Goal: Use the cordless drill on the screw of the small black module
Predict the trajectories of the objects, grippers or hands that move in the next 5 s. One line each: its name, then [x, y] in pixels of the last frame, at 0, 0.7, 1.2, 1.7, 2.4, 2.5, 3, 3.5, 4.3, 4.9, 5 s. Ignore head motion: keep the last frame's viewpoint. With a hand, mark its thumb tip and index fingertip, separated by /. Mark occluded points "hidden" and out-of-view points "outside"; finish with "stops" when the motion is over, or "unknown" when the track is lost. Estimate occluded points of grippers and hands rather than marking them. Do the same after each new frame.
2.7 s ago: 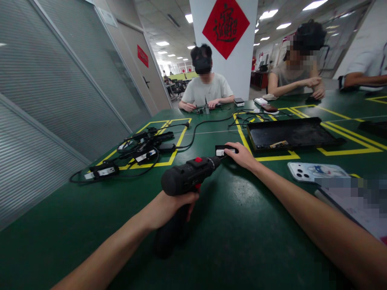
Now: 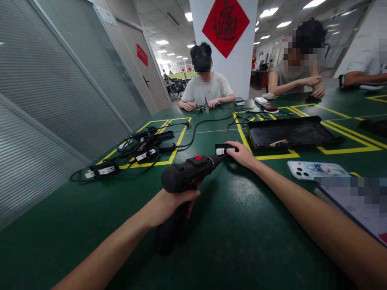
left hand: [201, 191]/[201, 197] [201, 191]/[203, 191] [199, 189]/[199, 192] [199, 189]/[200, 188] stops

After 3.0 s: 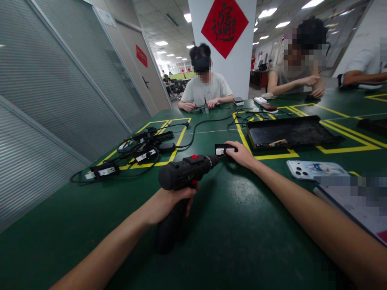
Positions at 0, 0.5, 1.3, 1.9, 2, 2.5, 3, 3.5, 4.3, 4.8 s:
left hand: [197, 191]/[199, 190] [197, 191]/[199, 188] [196, 190]/[198, 190] [198, 189]/[200, 186] [198, 189]/[199, 188] [198, 189]/[200, 190] [199, 191]/[202, 191] [199, 190]/[198, 199] [200, 189]/[203, 189] [200, 190]/[202, 189]

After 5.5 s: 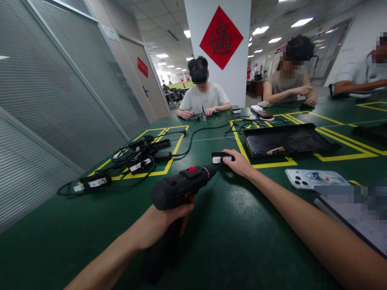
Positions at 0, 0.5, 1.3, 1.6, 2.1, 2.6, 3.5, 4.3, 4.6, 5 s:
left hand: [194, 203]/[195, 207] [197, 205]/[198, 202] [194, 203]/[196, 205] [195, 203]/[195, 204] [195, 203]/[197, 201] [194, 203]/[197, 206] [196, 205]/[193, 216] stops

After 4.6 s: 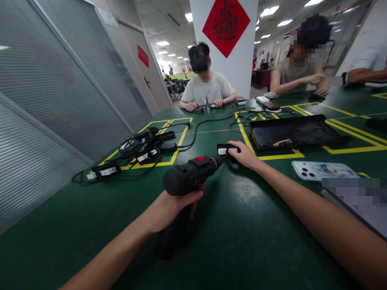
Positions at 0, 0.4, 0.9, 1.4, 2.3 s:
left hand: [203, 192]/[199, 203] [203, 192]/[199, 203] [201, 191]/[201, 201] [201, 190]/[201, 195] [200, 189]/[199, 200]

